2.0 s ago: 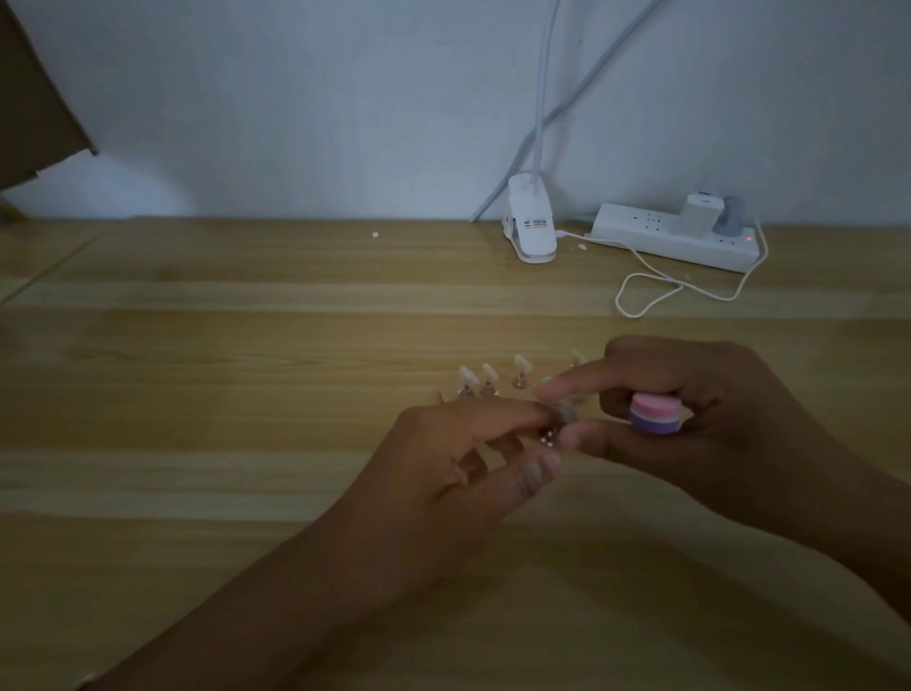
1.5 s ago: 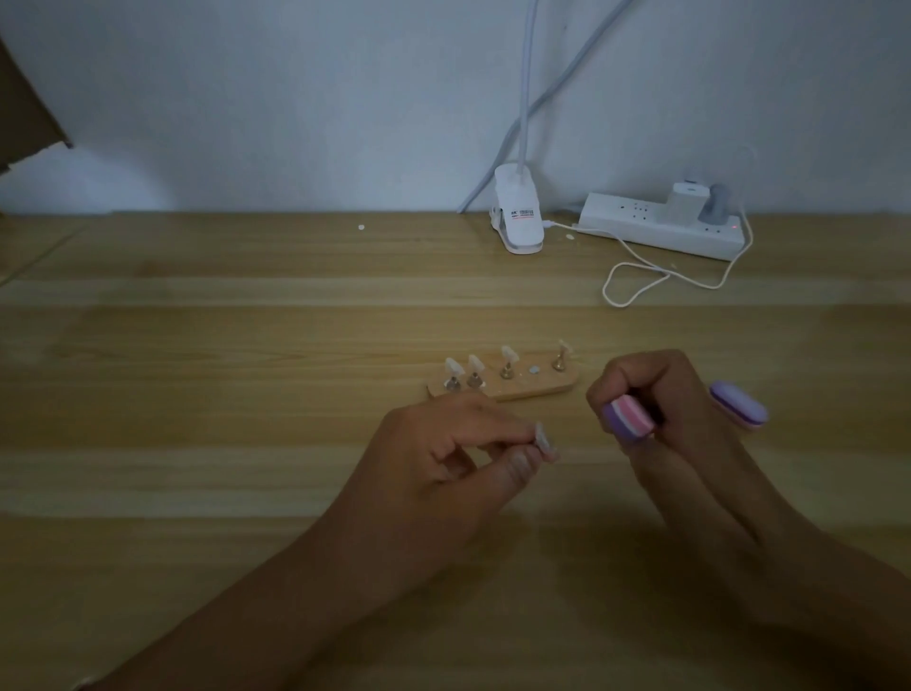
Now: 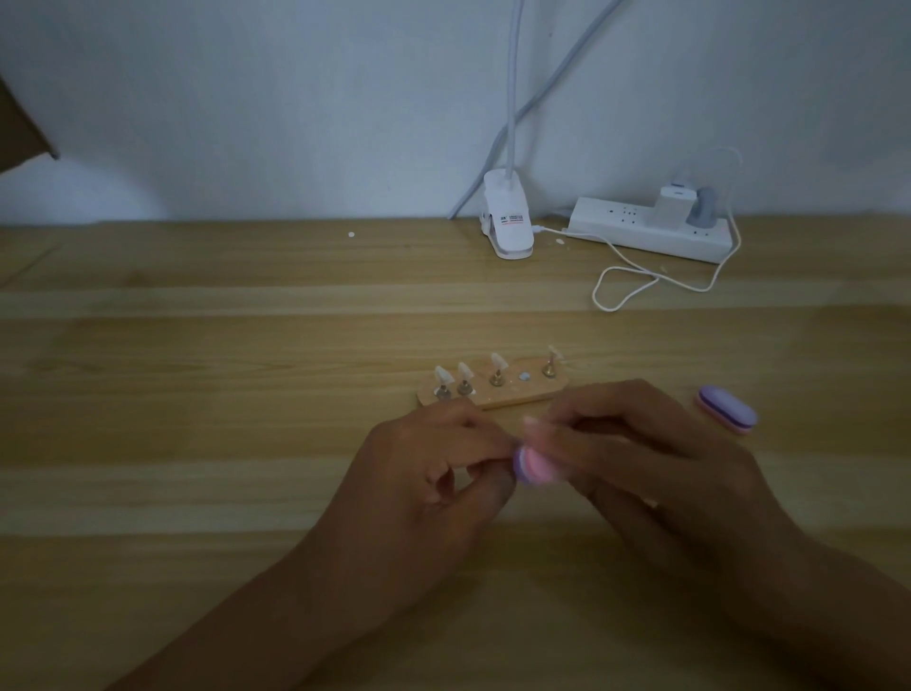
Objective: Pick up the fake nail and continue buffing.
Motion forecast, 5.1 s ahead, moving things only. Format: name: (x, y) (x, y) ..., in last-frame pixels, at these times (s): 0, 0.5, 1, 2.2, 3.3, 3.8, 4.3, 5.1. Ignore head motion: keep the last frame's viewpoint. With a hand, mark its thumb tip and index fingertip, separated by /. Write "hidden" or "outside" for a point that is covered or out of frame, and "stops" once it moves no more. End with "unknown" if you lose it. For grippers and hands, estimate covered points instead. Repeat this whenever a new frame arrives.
pink and purple nail buffer: (537, 464) (540, 458) (542, 453) (566, 430) (541, 484) (567, 424) (535, 464) (550, 445)
left hand: (524, 464)/(542, 469) (521, 459)/(544, 460) (528, 461)/(554, 456) (533, 474)/(557, 495) (525, 464)/(512, 513) (530, 466)/(547, 496) (522, 464)/(538, 469) (524, 465)/(540, 466)

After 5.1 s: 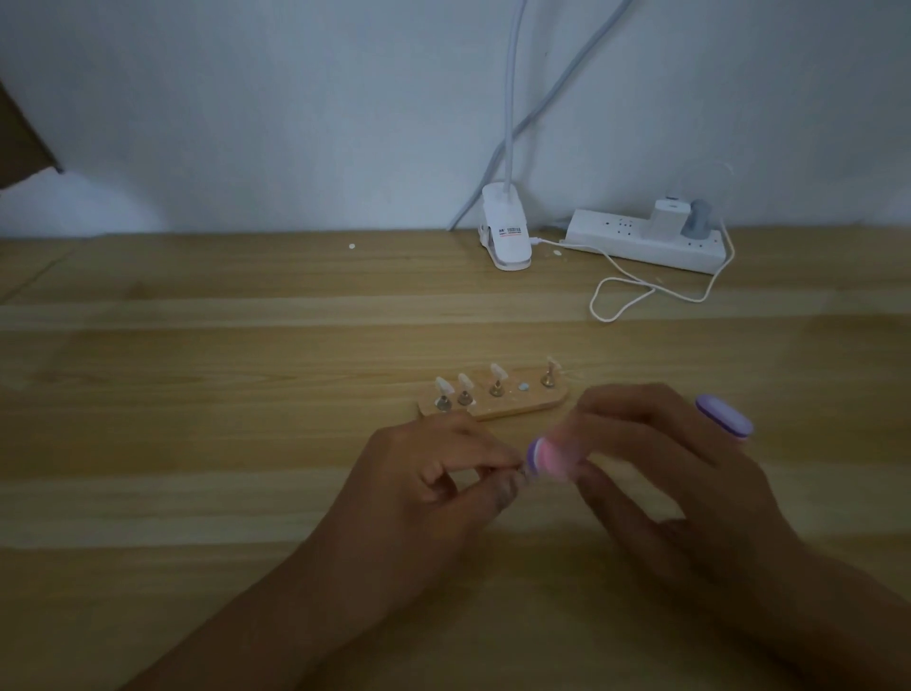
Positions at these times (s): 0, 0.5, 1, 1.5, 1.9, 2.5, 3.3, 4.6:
pink and purple nail buffer: (551, 456) (610, 449) (563, 398) (568, 355) (611, 357) (653, 442) (546, 448) (594, 403)
fake nail on metal holder: hidden (520, 449) (475, 405) (517, 371) (523, 375) stops
fake nail on metal holder: (549, 372) (549, 372) (551, 373) (553, 374) (554, 375) (537, 442) hidden (520, 442)
left hand: (526, 475)/(541, 477) (514, 461)/(540, 449) (495, 422)/(515, 404) (443, 415)/(444, 383) (441, 413)/(444, 377) (547, 463)/(568, 455) (540, 462)/(565, 470) (518, 453)/(539, 452)
right hand: (581, 444)/(545, 424) (617, 464)/(579, 450) (489, 415)/(476, 393) (523, 376)/(519, 366) (554, 379)/(548, 366) (537, 464)/(505, 402) (548, 451)/(520, 406) (596, 412)/(581, 382)

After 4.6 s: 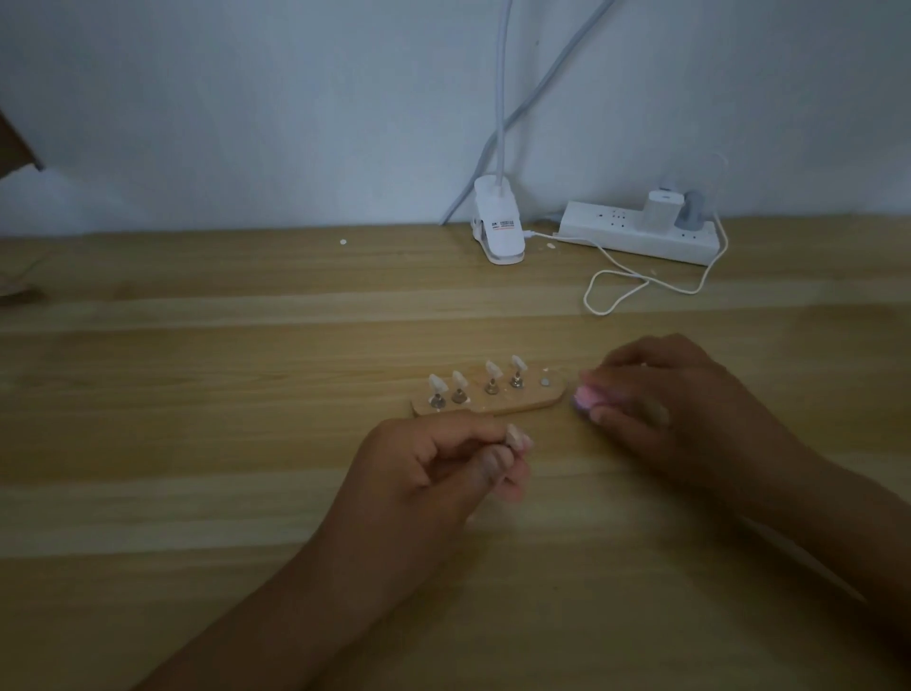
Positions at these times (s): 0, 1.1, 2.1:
fake nail on metal holder: (515, 439) (554, 366) hidden
wooden nail stand with fake nails: (488, 396) (492, 385) outside
left hand: (514, 450)/(534, 449) (471, 414)/(468, 388) outside
right hand: (592, 406)/(576, 377) (545, 407)/(516, 340) outside

